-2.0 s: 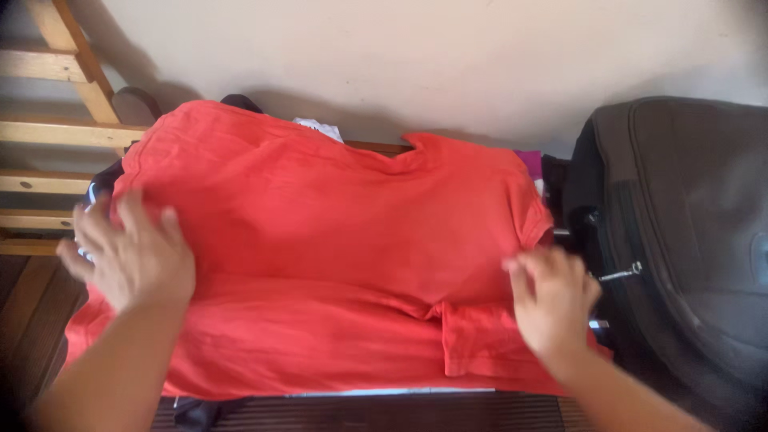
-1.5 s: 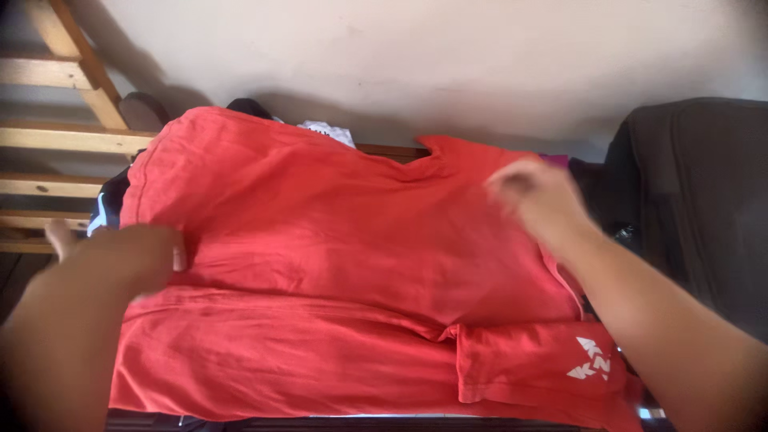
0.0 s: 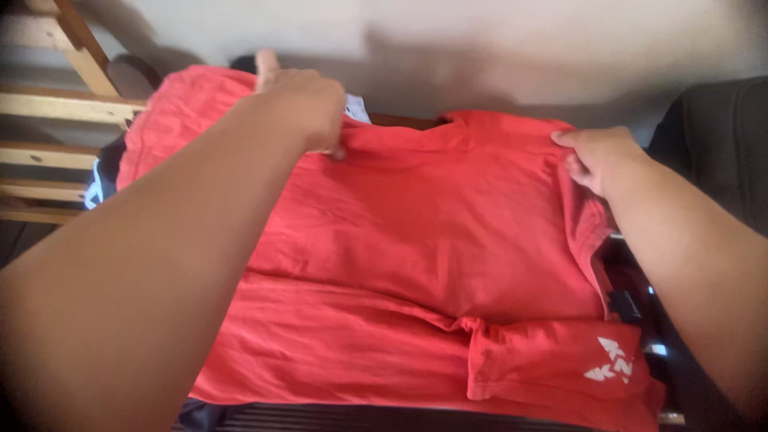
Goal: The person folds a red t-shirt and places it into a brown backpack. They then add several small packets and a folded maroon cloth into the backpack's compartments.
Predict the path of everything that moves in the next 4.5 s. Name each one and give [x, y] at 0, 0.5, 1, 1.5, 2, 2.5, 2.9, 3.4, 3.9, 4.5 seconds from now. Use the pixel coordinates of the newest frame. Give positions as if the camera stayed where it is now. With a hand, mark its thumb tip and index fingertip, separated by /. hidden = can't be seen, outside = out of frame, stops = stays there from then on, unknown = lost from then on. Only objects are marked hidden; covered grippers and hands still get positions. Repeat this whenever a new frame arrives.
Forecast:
red t-shirt: [378, 258] [366, 257] [361, 309] [351, 294] [351, 303] [332, 308] [352, 294] [359, 294] [358, 292] [349, 310]
left hand: [337, 160]/[324, 129] [118, 124]/[121, 115] [111, 319]/[91, 325] [130, 315]/[111, 329] [95, 307]/[81, 304] [111, 199]/[109, 168] [76, 219]/[22, 199] [75, 265]/[96, 271] [81, 266]/[41, 229] [160, 221]/[149, 202]
right hand: [552, 135]/[562, 139] [644, 135]/[637, 113] [611, 269]/[582, 266] [523, 310]/[517, 276] [561, 230]/[605, 217] [666, 242]/[676, 257] [597, 268]/[667, 225] [663, 297]/[669, 244] [692, 314]/[666, 312] [587, 248]/[646, 204]

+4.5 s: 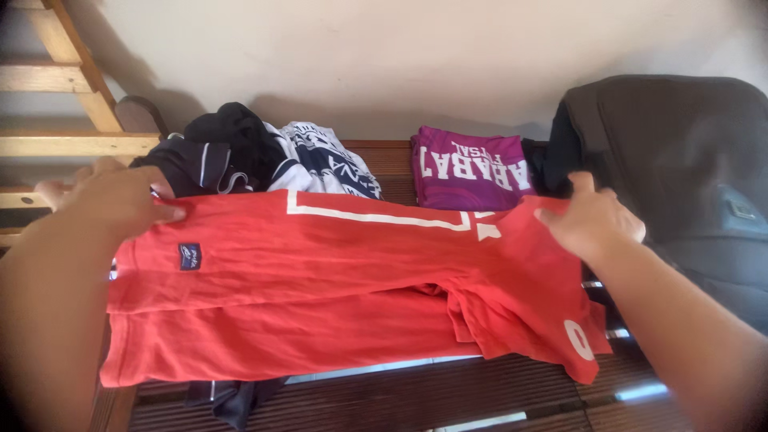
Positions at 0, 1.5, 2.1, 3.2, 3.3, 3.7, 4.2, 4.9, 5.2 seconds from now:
red t-shirt: [354, 286] [330, 262] [333, 256] [319, 244] [311, 246] [330, 260] [348, 271] [344, 246] [339, 247]
left hand: [180, 216]/[167, 201] [447, 285]/[460, 285] [436, 305]/[440, 309] [480, 225]/[469, 218] [472, 182]/[465, 182] [448, 213]/[425, 172] [358, 218]/[340, 176] [146, 239]/[106, 258] [161, 231]/[132, 247]
right hand: [540, 212]/[578, 177] [545, 197]/[534, 176] [514, 241]/[506, 208] [531, 200]/[487, 228] [565, 198]/[508, 223] [525, 240]/[533, 228] [481, 243]/[488, 208] [284, 293]/[269, 237] [275, 305]/[255, 251]

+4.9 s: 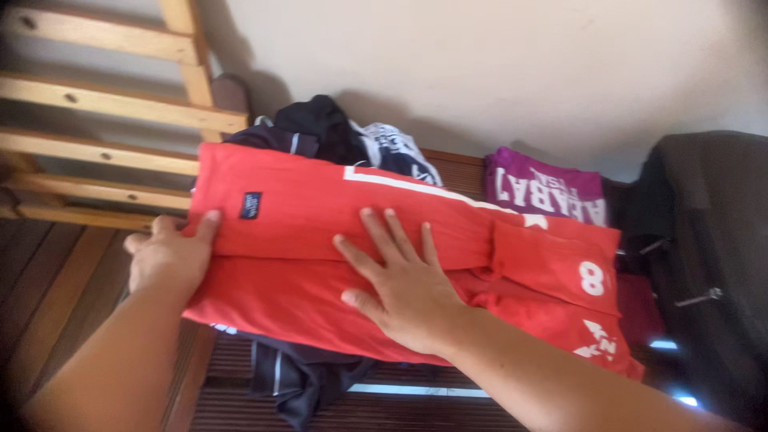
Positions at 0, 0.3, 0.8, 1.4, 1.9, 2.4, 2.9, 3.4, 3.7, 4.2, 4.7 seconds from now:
red t-shirt: [402, 258] [399, 258] [437, 263] [470, 278] [497, 305] [483, 286] [515, 297] [520, 298] [550, 304] [610, 144] [392, 236]
left hand: [210, 216]/[166, 227] [228, 211]/[194, 221] [407, 225]/[392, 196] [453, 277]/[429, 213] [488, 229]/[466, 192] [445, 191]/[427, 190] [442, 199]/[422, 189] [454, 191]/[433, 191] [472, 254]/[461, 274] [611, 9]/[629, 24] [380, 311]/[381, 303]
right hand: [345, 298]/[338, 237] [332, 308]/[318, 248] [458, 203]/[406, 212] [526, 243]/[506, 225] [591, 292]/[576, 265] [576, 299]/[604, 259] [407, 319]/[442, 251] [449, 348]/[431, 274] [502, 340]/[532, 267] [703, 173]/[756, 77] [509, 275]/[482, 259]

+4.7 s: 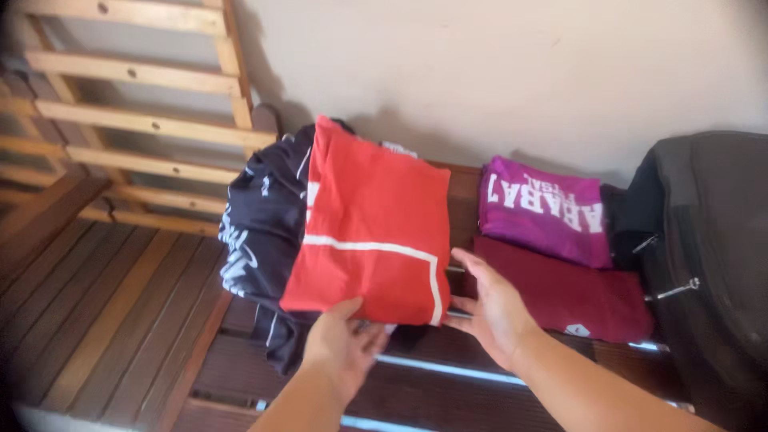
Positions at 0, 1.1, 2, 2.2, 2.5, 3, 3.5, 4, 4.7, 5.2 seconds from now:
red t-shirt: [374, 228] [363, 243] [366, 241] [367, 240] [372, 217] [367, 166] [365, 174] [358, 183] [348, 196] [354, 190]
left hand: [356, 286]/[364, 285] [271, 273]/[244, 264] [287, 260]/[345, 243] [305, 264]/[344, 251] [329, 204]/[330, 219] [334, 173]/[307, 149] [319, 194]/[303, 179] [306, 212]/[297, 183] [384, 215]/[382, 183] [392, 218]/[406, 199]
right hand: [464, 254]/[454, 248] [448, 293]/[457, 272] [442, 277]/[400, 241] [423, 295]/[398, 238] [430, 280]/[418, 235] [431, 187]/[432, 192] [440, 190]/[427, 195] [428, 192]/[434, 204] [402, 228]/[415, 199] [431, 261]/[444, 228]

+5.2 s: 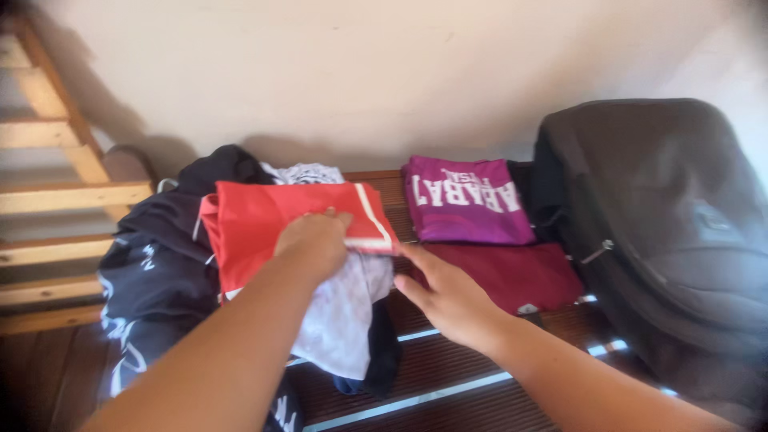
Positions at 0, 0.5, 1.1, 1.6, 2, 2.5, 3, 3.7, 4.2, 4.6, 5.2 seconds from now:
red t-shirt: [294, 228] [480, 276] [481, 365] [488, 377] stops
brown backpack: [660, 234] [660, 234] [660, 234] [688, 246] [701, 268] [678, 280] [676, 267] [684, 269] [710, 280] stops
left hand: [341, 245]/[348, 218] [494, 270]/[498, 218] [530, 393]/[508, 341] [623, 280]/[571, 271] [542, 234]/[546, 231] [530, 246]/[523, 229] [518, 219]/[493, 196] [553, 210]/[543, 205] [619, 172]/[596, 177] [674, 158]/[634, 155] [624, 234]/[659, 171]
right hand: [400, 283]/[400, 242] [524, 219]/[463, 234] [715, 351]/[708, 258] [736, 327]/[723, 291] [714, 310]/[718, 278] [704, 318]/[662, 264] [703, 338]/[664, 274] [742, 227]/[712, 203] outside [760, 128]/[765, 121] [744, 162]/[750, 152]

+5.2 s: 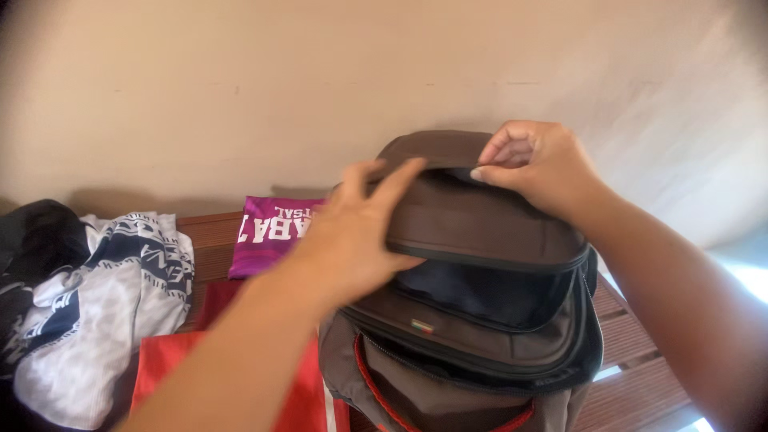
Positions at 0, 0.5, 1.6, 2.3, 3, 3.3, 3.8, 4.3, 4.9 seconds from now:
red t-shirt: [234, 390] [234, 390] [234, 390] [186, 422] [193, 415] [205, 332] [388, 127] [481, 298] [481, 289]
brown backpack: [468, 288] [481, 277] [449, 279] [466, 278] [481, 269] [497, 254] [506, 258] [485, 262] [477, 256]
left hand: [360, 244]/[392, 186] [449, 104]/[468, 93] [274, 393]/[256, 292] [264, 385]/[305, 332] [253, 351]/[275, 323] [228, 289]/[241, 281] [375, 203]/[350, 103] [447, 324]/[482, 303] [440, 248]/[391, 239]
right hand: [483, 175]/[492, 167] [562, 247]/[547, 254] [418, 333]/[365, 259] [430, 343]/[353, 283] [503, 190]/[462, 119] [543, 95]/[510, 73] [547, 70]/[526, 49] [527, 97]/[489, 81] [504, 128]/[468, 111]

